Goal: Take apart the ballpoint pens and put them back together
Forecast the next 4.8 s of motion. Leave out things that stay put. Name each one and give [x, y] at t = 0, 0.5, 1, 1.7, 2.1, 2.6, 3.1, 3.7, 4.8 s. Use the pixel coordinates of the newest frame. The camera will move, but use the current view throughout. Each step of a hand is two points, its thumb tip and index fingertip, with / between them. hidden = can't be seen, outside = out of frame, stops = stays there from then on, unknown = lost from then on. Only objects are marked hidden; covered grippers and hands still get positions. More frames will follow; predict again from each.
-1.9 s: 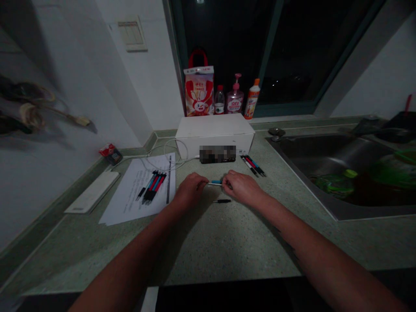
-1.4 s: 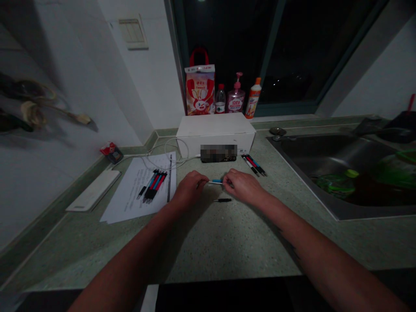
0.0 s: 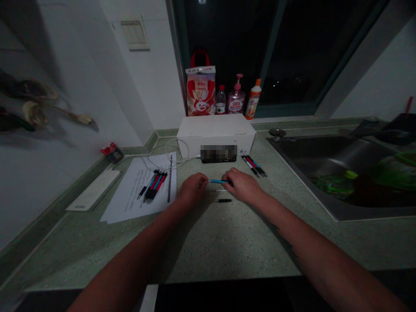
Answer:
blue ballpoint pen: [218, 181] [218, 180] [216, 181] [230, 165] [232, 167] [229, 169] [221, 176] [230, 169] [224, 174]
black pen grip section: [224, 200] [224, 200] [224, 200] [224, 200] [224, 200] [224, 200] [224, 200] [225, 200] [203, 175]
thin white ink refill: [221, 191] [221, 191] [221, 191] [222, 192] [217, 171] [216, 172] [213, 176] [223, 160] [215, 173]
left hand: [205, 182]/[207, 183] [204, 180]/[206, 178] [206, 179]/[207, 179] [209, 190]/[212, 193] [205, 178]/[210, 176] [201, 176]/[207, 174] [201, 178]/[209, 177] [221, 197]/[222, 193] [202, 177]/[208, 172]
right hand: [224, 184]/[225, 182] [224, 182]/[224, 181] [222, 184]/[219, 181] [231, 173]/[229, 161] [240, 173]/[230, 163] [237, 175]/[226, 166] [231, 180]/[220, 176] [234, 175]/[225, 162] [233, 180]/[219, 173]

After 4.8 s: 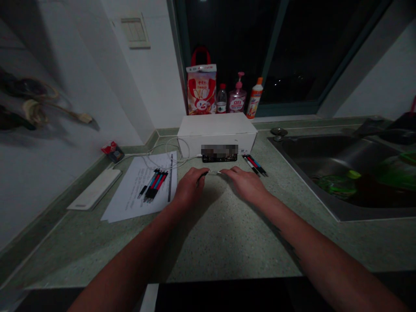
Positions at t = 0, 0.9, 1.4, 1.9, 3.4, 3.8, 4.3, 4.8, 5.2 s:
blue ballpoint pen: [225, 173] [220, 181] [218, 182] [221, 183] [220, 182] [221, 180] [223, 179] [221, 179] [222, 175]
black pen grip section: [204, 174] [207, 182] [208, 182] [207, 183] [206, 181] [209, 180] [211, 179] [208, 179] [214, 183]
left hand: [203, 177]/[209, 171] [211, 184]/[215, 182] [211, 184]/[215, 182] [210, 185]/[214, 183] [212, 184]/[214, 182] [210, 180]/[210, 181] [208, 179]/[208, 179] [207, 181]/[208, 178] [212, 187]/[211, 185]
right hand: [234, 179]/[220, 173] [222, 183]/[217, 182] [220, 184]/[215, 183] [219, 185]/[216, 184] [219, 185]/[218, 183] [221, 183]/[220, 182] [221, 181]/[221, 182] [222, 182]/[220, 184] [227, 171]/[227, 164]

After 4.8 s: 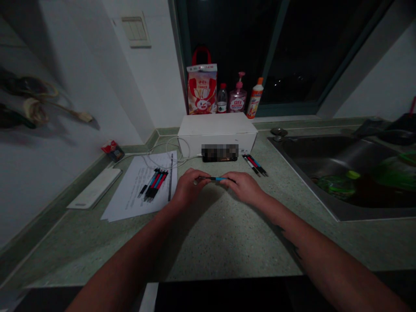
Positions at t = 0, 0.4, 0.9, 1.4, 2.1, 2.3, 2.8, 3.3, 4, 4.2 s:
blue ballpoint pen: [221, 179] [222, 174] [222, 179] [224, 178] [244, 151] [257, 156] [258, 161] stops
black pen grip section: [208, 179] [214, 182] [221, 192] [222, 191] hidden hidden hidden hidden hidden hidden
red ballpoint pen: [162, 179] [162, 179] [162, 179] [162, 179] [162, 179] [162, 179] [162, 179] [166, 178] [171, 176] [185, 176]
left hand: [207, 180]/[209, 178] [212, 187]/[211, 184] [221, 200]/[218, 199] [221, 199]/[219, 198] [217, 190]/[220, 183] [212, 186]/[214, 180] [207, 182]/[210, 177] [170, 174]/[169, 172] [167, 179]/[166, 179] [180, 179]/[181, 177]
right hand: [222, 181]/[221, 184] [228, 171]/[227, 164] [223, 175]/[223, 165] [222, 177]/[223, 164] [245, 161]/[242, 153] [260, 160]/[258, 156] [264, 164]/[262, 163] [261, 162]/[260, 159] [248, 162]/[244, 160] [226, 175]/[221, 173]

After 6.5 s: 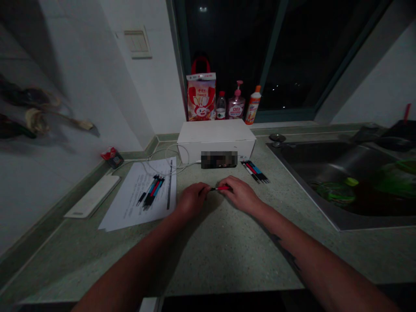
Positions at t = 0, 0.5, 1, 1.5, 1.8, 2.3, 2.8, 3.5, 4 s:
red ballpoint pen: [222, 188] [234, 173] [224, 180] [215, 189] [216, 189] [220, 183] [227, 175] [219, 188] [218, 191]
black pen grip section: [209, 189] [201, 182] [212, 201] [212, 207] stops
thin white ink refill: hidden [214, 180] [225, 200] [227, 209] stops
left hand: [208, 187]/[210, 193] [201, 184]/[204, 181] [212, 203]/[216, 202] [212, 186]/[212, 188] [215, 188]/[215, 192] [201, 190]/[208, 185] [200, 199]/[214, 190] [198, 194]/[204, 190] [206, 194]/[211, 190]
right hand: [220, 190]/[218, 189] [233, 175]/[228, 171] [225, 182]/[218, 179] [218, 190]/[214, 191] [218, 190]/[215, 188] [223, 185]/[222, 185] [225, 176]/[227, 177] [222, 190]/[220, 189] [221, 191]/[220, 190]

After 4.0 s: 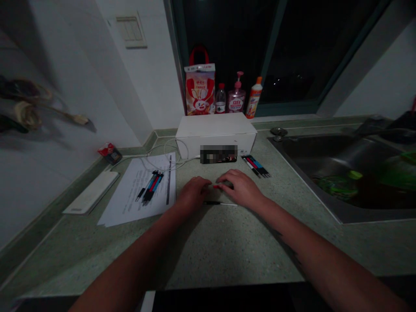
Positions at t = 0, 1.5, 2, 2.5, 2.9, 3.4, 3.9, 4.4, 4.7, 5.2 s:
black pen grip section: [213, 203] [200, 185] [200, 186] [207, 189] [216, 182] [217, 181] [216, 184] [218, 183] [215, 185] [219, 199]
thin white ink refill: [228, 205] [214, 184] [217, 194] stops
left hand: [206, 189]/[211, 185] [203, 185]/[206, 186] [201, 186]/[204, 185] [216, 194]/[216, 181] [208, 184]/[211, 185] [208, 184]/[210, 189] [210, 186]/[212, 186] [210, 185]/[212, 187] [211, 186]/[212, 187] [194, 183]/[199, 184]
right hand: [221, 186]/[220, 185] [225, 185]/[223, 188] [224, 194]/[222, 194] [219, 191]/[213, 190] [223, 179]/[222, 185] [220, 184]/[219, 180] [219, 184]/[218, 187] [219, 186]/[217, 184] [219, 185]/[216, 187] [219, 201]/[214, 198]

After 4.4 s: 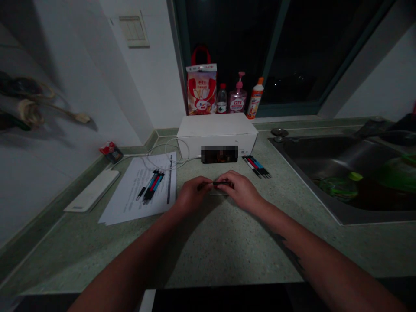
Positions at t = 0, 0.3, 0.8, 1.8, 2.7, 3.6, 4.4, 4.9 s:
black pen grip section: [219, 183] [216, 185] [219, 199] [220, 194] [217, 184] [219, 183] [217, 184] [225, 209]
left hand: [211, 185]/[212, 187] [212, 186]/[213, 188] [195, 183]/[200, 184] [201, 182]/[203, 183] [213, 187]/[213, 186] [211, 185]/[212, 184] [212, 187]/[213, 186] [213, 198]/[215, 197]
right hand: [219, 186]/[218, 184] [219, 185]/[217, 188] [220, 201]/[214, 198] [220, 198]/[218, 195] [219, 186]/[218, 186] [219, 186]/[219, 183] [220, 185]/[219, 187] [226, 194]/[224, 195]

